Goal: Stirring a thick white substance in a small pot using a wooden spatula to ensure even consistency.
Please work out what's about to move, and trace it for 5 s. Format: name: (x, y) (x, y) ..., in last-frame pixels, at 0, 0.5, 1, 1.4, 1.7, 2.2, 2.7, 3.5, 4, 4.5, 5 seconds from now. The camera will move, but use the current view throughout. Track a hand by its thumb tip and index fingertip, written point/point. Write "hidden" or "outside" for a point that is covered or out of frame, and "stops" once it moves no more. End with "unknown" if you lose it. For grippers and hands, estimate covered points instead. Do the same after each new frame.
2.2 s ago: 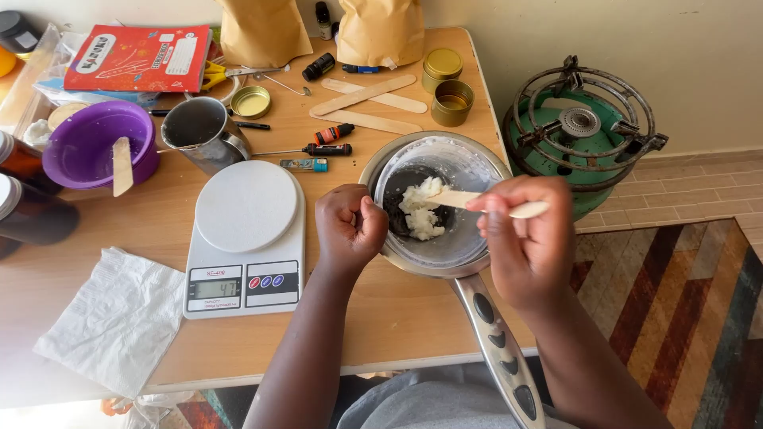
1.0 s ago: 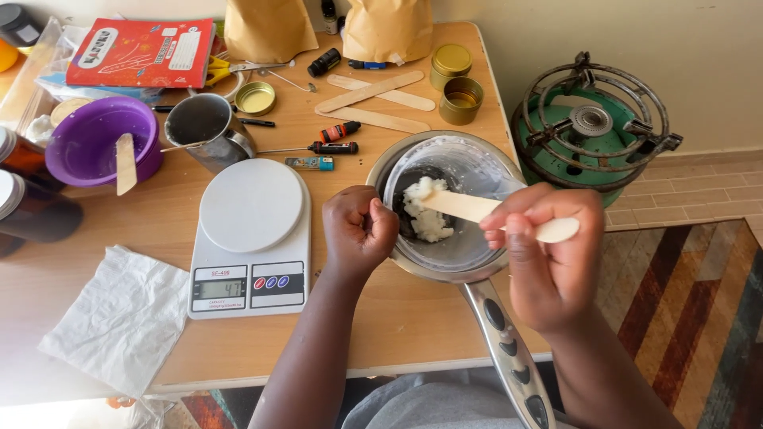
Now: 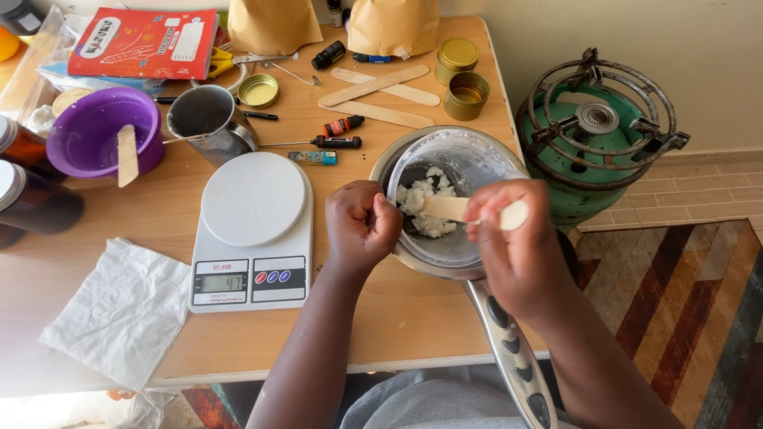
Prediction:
wooden spatula stick: (472, 211) (497, 207) (483, 205) (495, 211) (487, 214) (487, 203) (498, 203) (478, 191) (491, 202) (470, 196) (498, 180)
right hand: (491, 213)/(493, 211) (514, 209)/(507, 194) (498, 211)/(489, 201) (516, 209)/(509, 206) (502, 209)/(495, 206) (498, 204)/(504, 204) (503, 202)/(520, 197) (485, 187)/(496, 196) (497, 199)/(511, 198) (468, 187)/(478, 186) (513, 175)/(524, 178)

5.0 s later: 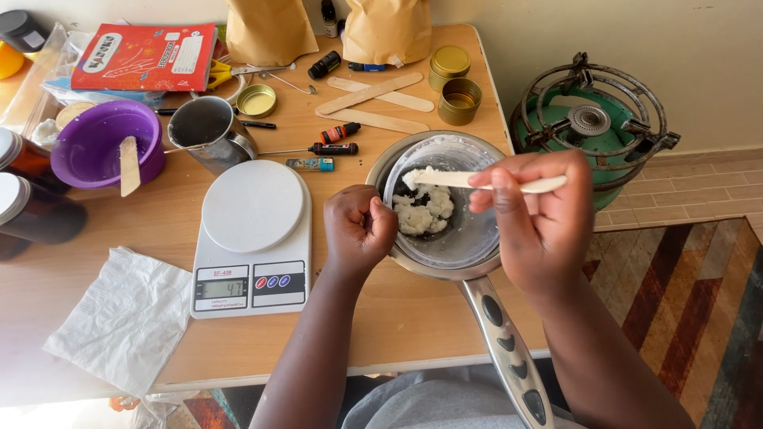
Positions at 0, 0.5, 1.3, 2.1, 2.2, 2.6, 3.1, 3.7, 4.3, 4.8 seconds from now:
wooden spatula stick: (486, 181) (487, 203) (452, 202) (465, 221) (457, 232) (465, 213) (474, 191) (456, 194) (463, 195) (468, 193)
right hand: (500, 177)/(512, 179) (493, 192)/(507, 195) (438, 194)/(452, 196) (465, 236)/(452, 220) (488, 253)/(441, 232) (505, 252)/(467, 257) (482, 206)/(482, 206) (465, 190)/(472, 189) (468, 193)/(474, 195) (480, 194)/(478, 193)

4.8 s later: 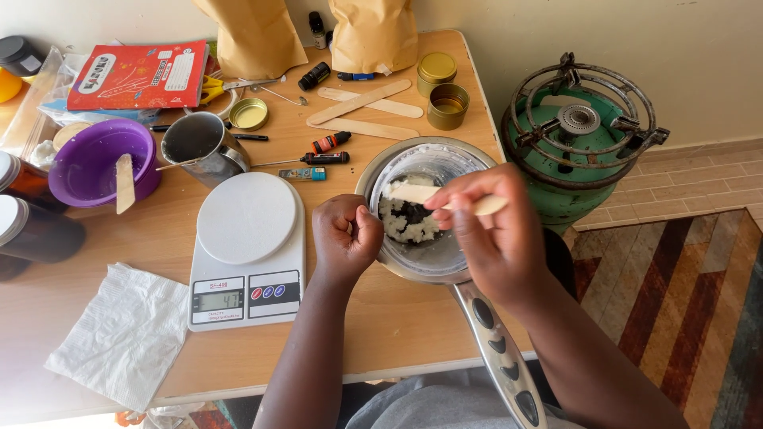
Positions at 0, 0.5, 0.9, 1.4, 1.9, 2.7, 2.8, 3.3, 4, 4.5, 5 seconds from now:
wooden spatula stick: (447, 199) (472, 205) (437, 222) (465, 226) (448, 195) (471, 208) (460, 197) (462, 220) (446, 228) (454, 227) (469, 218)
right hand: (458, 200)/(458, 198) (482, 201)/(484, 195) (444, 222)/(445, 214) (465, 223)/(465, 224) (467, 190)/(468, 191) (486, 196)/(492, 196) (480, 194)/(479, 187) (452, 218)/(467, 200) (433, 220)/(444, 223) (461, 220)/(472, 226) (478, 216)/(486, 218)

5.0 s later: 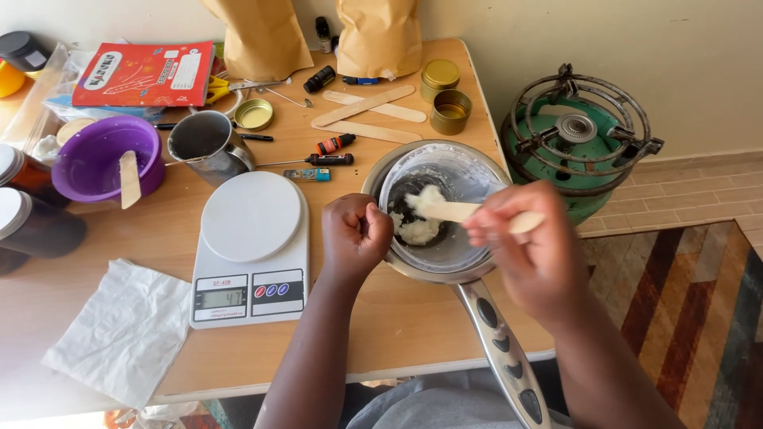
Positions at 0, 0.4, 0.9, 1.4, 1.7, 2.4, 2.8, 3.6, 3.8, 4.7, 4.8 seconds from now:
wooden spatula stick: (479, 216) (466, 216) (477, 212) (467, 213) (491, 199) (467, 196) (482, 204) (442, 219) (464, 219) (475, 224) (465, 221)
right hand: (488, 214)/(495, 216) (468, 205)/(479, 215) (479, 211)/(485, 212) (454, 206)/(467, 213) (480, 185)/(501, 188) (476, 172)/(478, 194) (499, 197)/(496, 195) (437, 231)/(434, 222) (469, 206)/(461, 213) (480, 229)/(481, 233) (463, 232)/(470, 239)

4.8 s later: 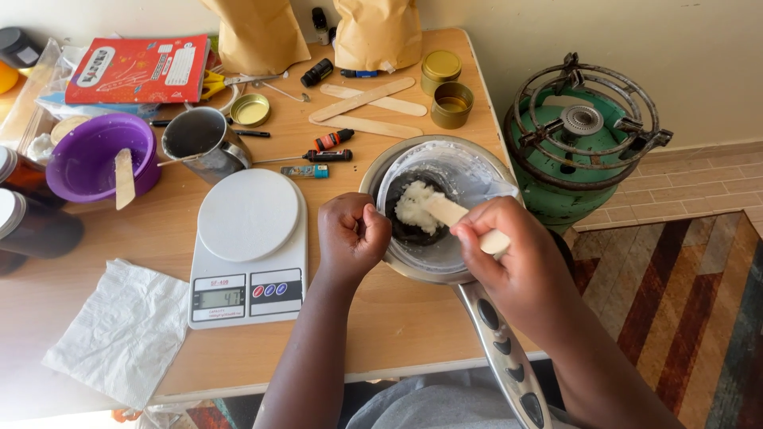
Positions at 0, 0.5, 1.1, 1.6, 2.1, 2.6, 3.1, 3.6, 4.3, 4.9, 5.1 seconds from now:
wooden spatula stick: (464, 223) (472, 234) (459, 214) (465, 217) (462, 233) (449, 234) (455, 201) (472, 213) (462, 211) (445, 220) (454, 222)
clear plastic measuring jug: (442, 207) (443, 206) (443, 207) (442, 208) (443, 208) (443, 209) (443, 209) (441, 206) (436, 202) (439, 198) (437, 192)
left hand: (371, 213)/(352, 234) (370, 206)/(360, 239) (371, 206)/(361, 239) (371, 207)/(362, 241) (370, 206)/(360, 240) (372, 208)/(360, 240) (372, 207)/(361, 242) (370, 205)/(360, 239) (366, 203)/(354, 233) (372, 185)/(355, 227) (373, 187)/(381, 179)
right hand: (462, 234)/(469, 242) (468, 234)/(477, 245) (455, 222)/(464, 236) (465, 227)/(473, 238) (459, 236)/(472, 250) (447, 236)/(456, 247) (444, 209)/(455, 210) (502, 187)/(478, 203) (492, 216)/(471, 218) (451, 207)/(430, 213) (466, 217)/(445, 214)

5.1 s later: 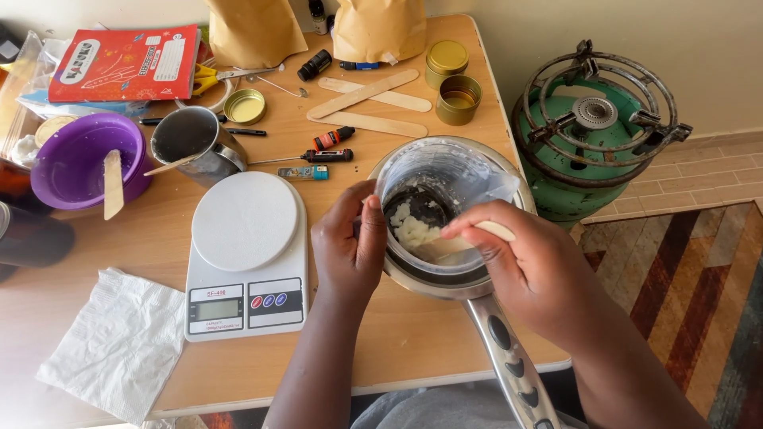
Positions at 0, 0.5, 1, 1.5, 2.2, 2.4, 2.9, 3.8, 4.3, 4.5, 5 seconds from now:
wooden spatula stick: (465, 242) (475, 219) (506, 210) (454, 217) (477, 237) (497, 233) (519, 237) (494, 230) (517, 232) (494, 240) (499, 248)
clear plastic measuring jug: (445, 205) (445, 216) (448, 219) stops
left hand: (375, 202)/(384, 190) (369, 204)/(364, 239) (373, 208)/(389, 217) (376, 210)/(387, 220) (382, 216)/(391, 219) stops
right hand: (478, 236)/(455, 233) (502, 230)/(480, 221) (524, 211)/(512, 200) (475, 206)/(450, 210) (481, 250)/(465, 245) (513, 240)/(491, 236) (558, 217)/(536, 219) (522, 231)/(498, 231) (559, 220)/(540, 219) (520, 243)/(492, 239) (534, 262)/(507, 258)

